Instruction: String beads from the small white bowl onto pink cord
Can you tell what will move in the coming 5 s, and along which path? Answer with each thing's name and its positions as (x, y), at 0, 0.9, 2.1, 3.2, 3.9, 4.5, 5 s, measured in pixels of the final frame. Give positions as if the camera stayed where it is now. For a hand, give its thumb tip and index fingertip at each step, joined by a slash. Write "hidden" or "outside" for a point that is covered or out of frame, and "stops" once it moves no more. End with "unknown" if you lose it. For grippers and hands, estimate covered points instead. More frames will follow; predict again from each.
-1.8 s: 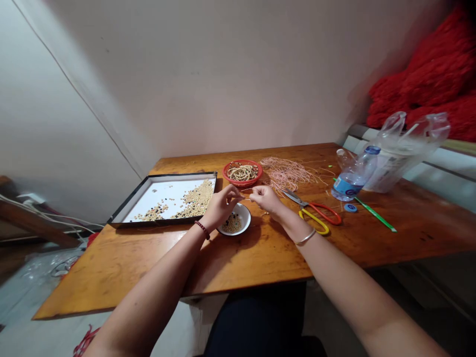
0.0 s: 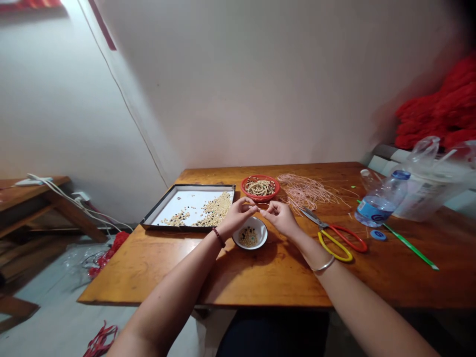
pink cord with beads: (261, 210) (262, 213) (264, 209) (271, 210) (260, 210) stops
left hand: (259, 208)/(254, 206) (263, 214)/(259, 212) (252, 212)/(247, 206) (250, 235)/(252, 233) (258, 213)/(260, 211) stops
right hand: (259, 210)/(270, 215) (259, 212)/(264, 213) (263, 207)/(265, 211) (266, 201)/(267, 207) (259, 208)/(269, 218) stops

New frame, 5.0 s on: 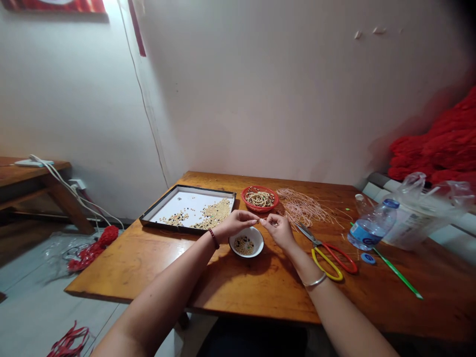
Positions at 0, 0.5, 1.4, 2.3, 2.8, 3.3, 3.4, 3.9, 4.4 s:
left hand: (260, 223)/(261, 223) (259, 222)/(259, 223) (255, 215)/(253, 210) (262, 222)/(260, 225) (258, 219)/(255, 228) (253, 228)/(248, 228) (252, 235)/(249, 234) (252, 241)/(253, 241) (254, 241)/(252, 239)

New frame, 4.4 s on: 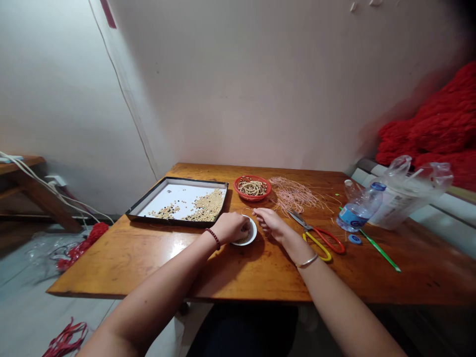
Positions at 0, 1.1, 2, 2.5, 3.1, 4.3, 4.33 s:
pink cord with beads: (256, 214) (253, 210) (254, 208) (254, 204) (254, 206) (252, 212) (252, 211)
left hand: (247, 230)/(244, 229) (247, 215)/(246, 214) (249, 210)/(248, 209) (250, 204)/(249, 205) (252, 207)/(251, 208) (251, 213)/(249, 213) (251, 213)/(249, 213)

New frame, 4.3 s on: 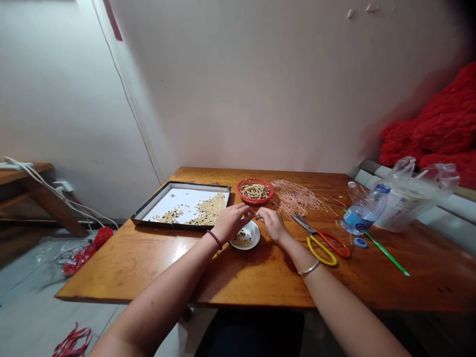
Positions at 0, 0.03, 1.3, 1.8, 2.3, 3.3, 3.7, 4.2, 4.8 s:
left hand: (255, 216)/(253, 216) (255, 216)/(252, 216) (248, 229)/(248, 229) (248, 230)/(247, 231) (244, 226)/(244, 228) (255, 213)/(249, 209) stops

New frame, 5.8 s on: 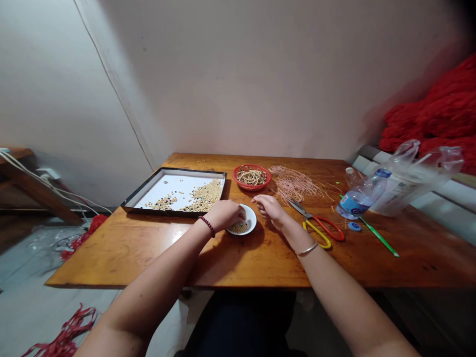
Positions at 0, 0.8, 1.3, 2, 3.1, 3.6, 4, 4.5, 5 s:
left hand: (243, 221)/(243, 220) (249, 199)/(240, 196) (247, 198)/(242, 195) (243, 202)/(245, 201) (245, 204)/(243, 202) (242, 207)/(238, 206) (240, 202)/(240, 204) (241, 197)/(238, 199) (238, 219)/(233, 219)
right hand: (254, 198)/(253, 202) (251, 196)/(256, 204) (251, 196)/(256, 204) (251, 203)/(252, 206) (247, 205)/(248, 209) (252, 201)/(257, 206) (255, 191)/(257, 196) (247, 196)/(252, 203) (250, 198)/(251, 202)

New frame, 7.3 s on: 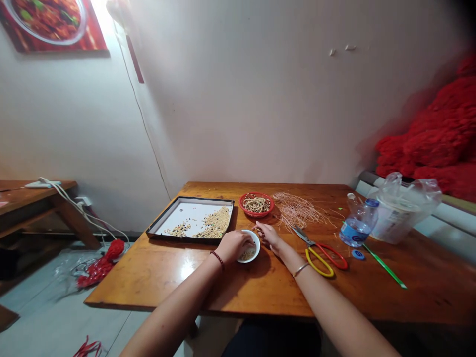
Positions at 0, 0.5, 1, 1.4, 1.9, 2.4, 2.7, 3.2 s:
left hand: (251, 244)/(251, 245) (249, 236)/(249, 237) (250, 233)/(249, 231) (250, 232)/(246, 226) (250, 235)/(247, 228) (252, 233)/(249, 232) (251, 230)/(251, 231) (248, 226)/(243, 220)
right hand: (257, 222)/(254, 229) (252, 237)/(252, 234) (253, 230)/(253, 235) (253, 229)/(255, 235) (252, 231)/(253, 236) (251, 236)/(249, 231) (251, 232)/(250, 231) (252, 230)/(253, 231)

